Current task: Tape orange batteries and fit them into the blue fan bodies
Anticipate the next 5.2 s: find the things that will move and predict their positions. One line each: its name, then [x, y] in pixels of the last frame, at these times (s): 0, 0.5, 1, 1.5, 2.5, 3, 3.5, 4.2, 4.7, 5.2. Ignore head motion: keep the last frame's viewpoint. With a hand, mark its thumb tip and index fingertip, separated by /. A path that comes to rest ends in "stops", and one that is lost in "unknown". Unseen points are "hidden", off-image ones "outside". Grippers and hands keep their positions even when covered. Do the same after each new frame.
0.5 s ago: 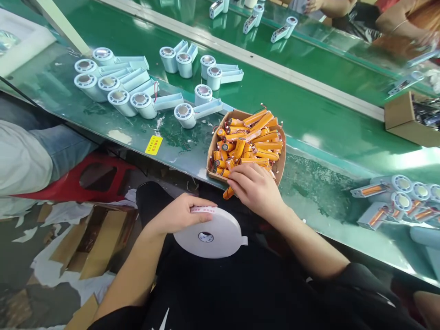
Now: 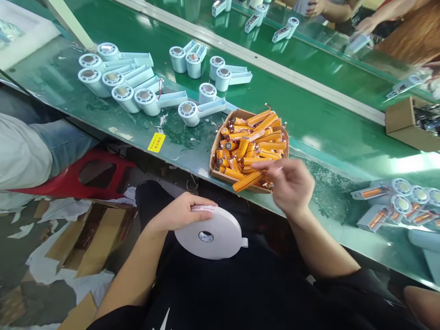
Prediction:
white foam tape roll: [208, 233] [207, 233] [208, 232] [211, 232] [214, 234] [203, 234] [211, 164] [238, 130] stops
orange battery: [247, 181] [259, 155] [262, 172] [336, 164] [241, 215] [245, 216] [331, 162] [340, 156] [282, 115] hidden
light blue fan body: [230, 79] [230, 79] [230, 79] [230, 79] [230, 79] [230, 79] [230, 79] [266, 105] [275, 111] [278, 113]
left hand: [213, 216]/[216, 208] [213, 216]/[216, 209] [215, 219]/[218, 212] [220, 219]/[224, 213] [228, 221]/[232, 215] [207, 212]/[210, 205] [219, 134]/[214, 132] unknown
right hand: [267, 168]/[262, 169] [244, 152]/[256, 142] [246, 181]/[250, 171] [381, 147]/[316, 123] [243, 222]/[243, 231] [235, 217]/[241, 212] [356, 157]/[373, 149] [356, 153]/[362, 145] [285, 116]/[281, 110] [274, 125]/[272, 120]

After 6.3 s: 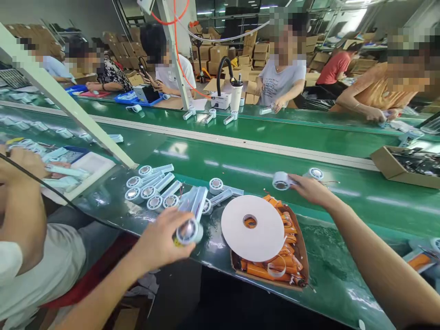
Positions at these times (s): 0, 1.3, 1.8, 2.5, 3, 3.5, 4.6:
white foam tape roll: [252, 226] [249, 203] [246, 214] [212, 223] [233, 231] [244, 231] [262, 241]
orange battery: hidden hidden hidden hidden [365, 268] hidden [401, 207]
light blue fan body: [285, 182] [351, 242] [361, 255] [361, 255] [361, 255] [361, 255] [328, 187]
light blue fan body: [184, 218] hidden [201, 238] stops
light blue fan body: [192, 223] [213, 243] hidden hidden hidden hidden hidden
left hand: [190, 240]/[195, 219] [244, 232]/[245, 196] [247, 245]/[254, 219] [222, 251]/[215, 225] [212, 254]/[240, 234] [224, 249]/[256, 240] [298, 191]/[301, 191]
right hand: [288, 178]/[289, 177] [347, 242]/[338, 235] [290, 291]/[271, 301] [260, 232]/[262, 229] [303, 248]/[292, 228] unknown

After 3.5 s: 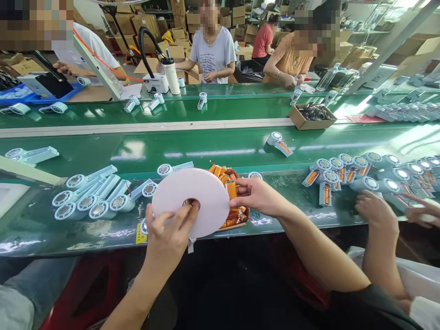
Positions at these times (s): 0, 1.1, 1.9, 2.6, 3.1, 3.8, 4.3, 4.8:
white foam tape roll: [190, 204] [210, 205] [210, 205] [178, 201] [184, 209] [183, 206] [187, 205] [188, 195]
orange battery: hidden [278, 153] [255, 148] [288, 147] stops
orange battery: hidden hidden hidden hidden [227, 209] [218, 180] [219, 192] [235, 178]
light blue fan body: [256, 178] [247, 152] [251, 143] [280, 144] stops
left hand: [179, 225]/[197, 206] [240, 158]/[241, 157] [251, 146]/[252, 146] [187, 228]/[182, 209] [187, 230]/[186, 216] [186, 229]/[187, 210] [179, 226]/[193, 209] [194, 222]/[195, 201]

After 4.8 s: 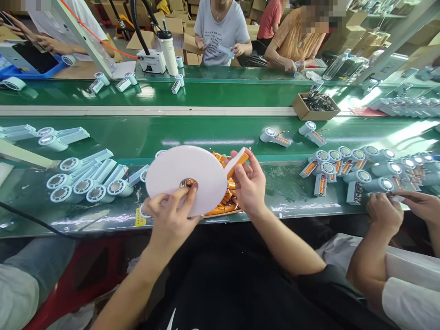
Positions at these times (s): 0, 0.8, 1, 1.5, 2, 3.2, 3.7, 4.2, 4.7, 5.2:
white foam tape roll: [186, 182] [206, 190] [206, 190] [206, 190] [207, 187] [196, 195] [190, 191] [203, 198] [212, 185] [212, 185]
orange battery: [237, 162] [277, 138] [232, 124] [216, 140] [242, 140] [242, 140] [242, 140] [242, 140] [242, 140] hidden
orange battery: hidden hidden hidden hidden hidden [243, 180] [230, 187] [295, 141] [287, 174] [228, 132]
light blue fan body: [161, 155] [193, 138] [209, 141] [220, 138] [235, 134] stops
light blue fan body: [154, 172] [154, 172] [154, 172] [154, 172] [154, 172] [154, 172] [154, 172] [154, 172] [161, 168] [211, 140]
left hand: [193, 207]/[194, 187] [191, 144]/[193, 146] [207, 144]/[209, 144] unknown
right hand: [233, 164]/[233, 149] [275, 148]/[286, 139] [232, 130]/[234, 125] [216, 148]/[214, 145] [244, 173]/[239, 176] [242, 184]/[244, 185] [227, 195]/[233, 201] [283, 144]/[272, 144] [281, 175]/[293, 163] [226, 130]/[229, 128]

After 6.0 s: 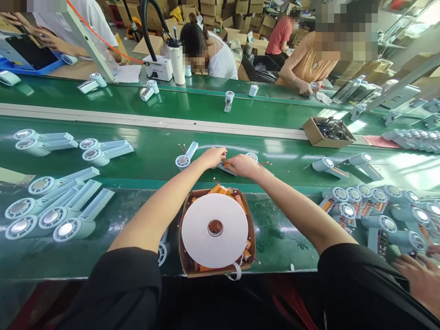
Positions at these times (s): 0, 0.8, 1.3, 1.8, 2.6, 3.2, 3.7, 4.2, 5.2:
orange battery: [228, 165] [238, 165] [243, 167] [246, 164] [262, 160] [260, 165] [281, 200] [243, 280] [219, 329]
light blue fan body: [223, 164] [232, 164] [236, 164] [240, 164] [248, 164] [250, 165] [275, 178] stops
left hand: [223, 157]/[224, 158] [229, 159]/[230, 159] [233, 160]/[234, 160] unknown
right hand: [226, 168]/[224, 168] [237, 160]/[231, 160] [243, 163]/[242, 166] [243, 167]/[240, 161] [262, 159]/[259, 155] [258, 165]/[256, 164] [274, 197]/[276, 186] outside/[247, 269] [238, 319]/outside

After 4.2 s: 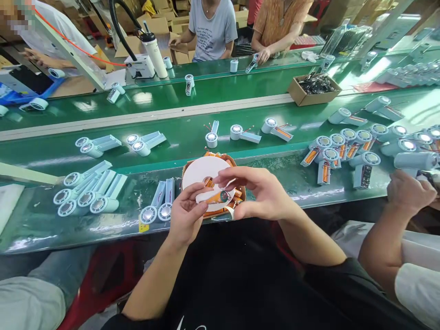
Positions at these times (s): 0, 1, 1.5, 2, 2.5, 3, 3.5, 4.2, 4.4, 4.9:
orange battery: [214, 192] [204, 225] [208, 233] [205, 231] [194, 218] [212, 208] [299, 132] [285, 143] [282, 149] [283, 150]
light blue fan body: [243, 134] [243, 134] [243, 134] [243, 134] [243, 134] [243, 134] [271, 128] [266, 152] [268, 150] [273, 150]
left hand: [209, 205]/[204, 186] [212, 234]/[194, 205] [218, 236]/[205, 204] [217, 232]/[198, 208] [201, 220]/[183, 201] [218, 212]/[214, 183] [268, 135]/[268, 128] [271, 146]/[267, 151] [273, 145]/[270, 150] [277, 145]/[274, 150]
right hand: [224, 218]/[214, 182] [219, 221]/[222, 226] [212, 228]/[220, 227] [218, 223]/[224, 232] [219, 228]/[218, 228] [220, 212]/[212, 206] [291, 137]/[291, 131] [278, 149]/[282, 136] [274, 155]/[277, 142] [280, 154]/[279, 147]

